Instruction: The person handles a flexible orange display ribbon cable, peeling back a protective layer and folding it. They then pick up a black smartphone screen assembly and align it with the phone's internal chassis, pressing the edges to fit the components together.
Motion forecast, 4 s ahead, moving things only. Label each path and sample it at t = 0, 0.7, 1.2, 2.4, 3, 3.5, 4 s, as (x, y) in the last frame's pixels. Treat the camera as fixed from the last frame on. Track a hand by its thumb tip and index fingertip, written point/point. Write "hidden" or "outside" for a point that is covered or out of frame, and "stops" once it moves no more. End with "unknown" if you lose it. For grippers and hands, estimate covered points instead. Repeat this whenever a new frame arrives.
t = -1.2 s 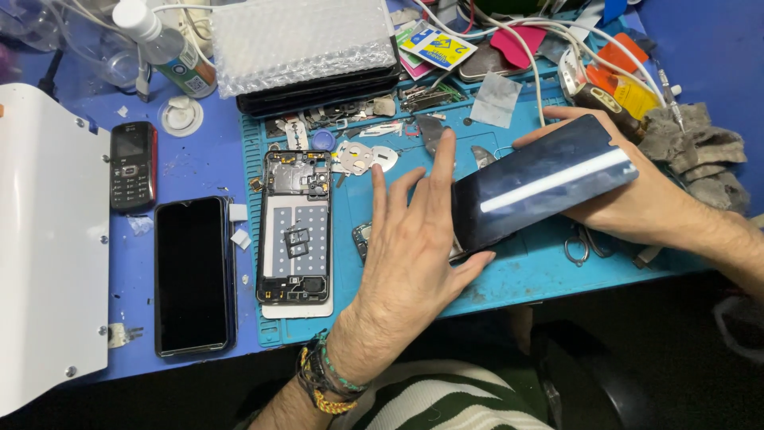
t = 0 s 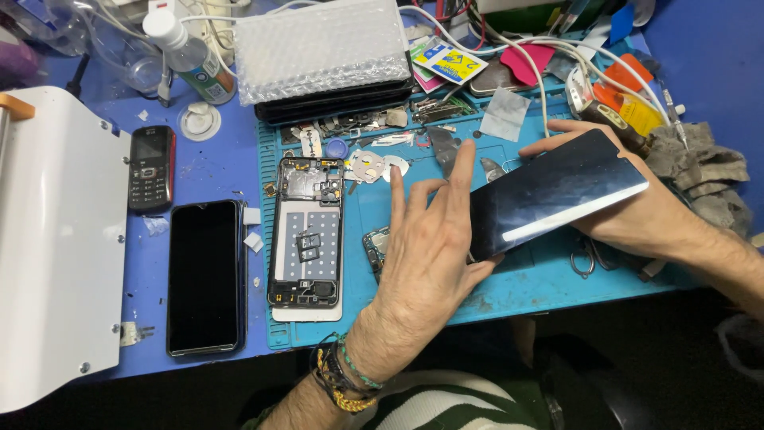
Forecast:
right hand: (557, 221)/(537, 169) (556, 225)/(537, 170) (555, 227)/(537, 164) (557, 225)/(540, 160) (557, 220)/(539, 162) (555, 221)/(544, 149) (557, 222)/(542, 157)

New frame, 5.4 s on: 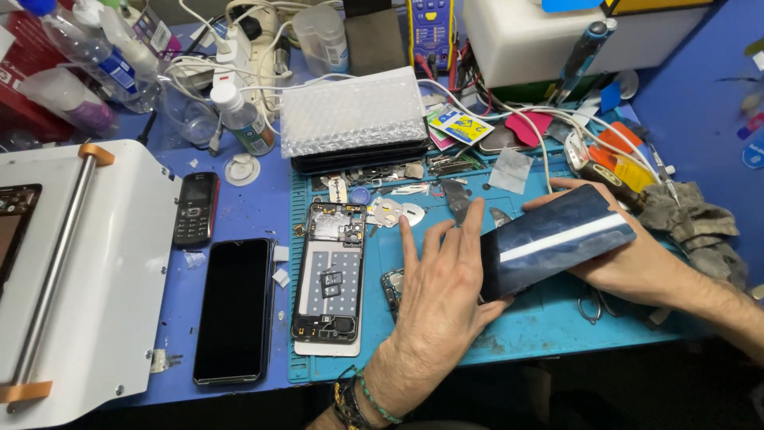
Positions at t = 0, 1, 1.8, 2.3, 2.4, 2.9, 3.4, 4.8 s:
black smartphone screen assembly: (554, 240) (555, 241) (557, 239) (561, 241) (564, 243) (567, 247) (571, 247) (564, 264)
left hand: (504, 306)/(477, 201) (506, 307)/(477, 202) (504, 302)/(478, 200) (505, 308)/(485, 203) (506, 307)/(487, 201) (517, 310)/(497, 197) (511, 312)/(498, 202) (515, 321)/(492, 207)
right hand: (562, 266)/(542, 213) (559, 266)/(536, 221) (561, 269)/(540, 212) (554, 268)/(533, 225) (552, 268)/(532, 232) (554, 269)/(534, 236) (568, 266)/(543, 239) (620, 295)/(600, 233)

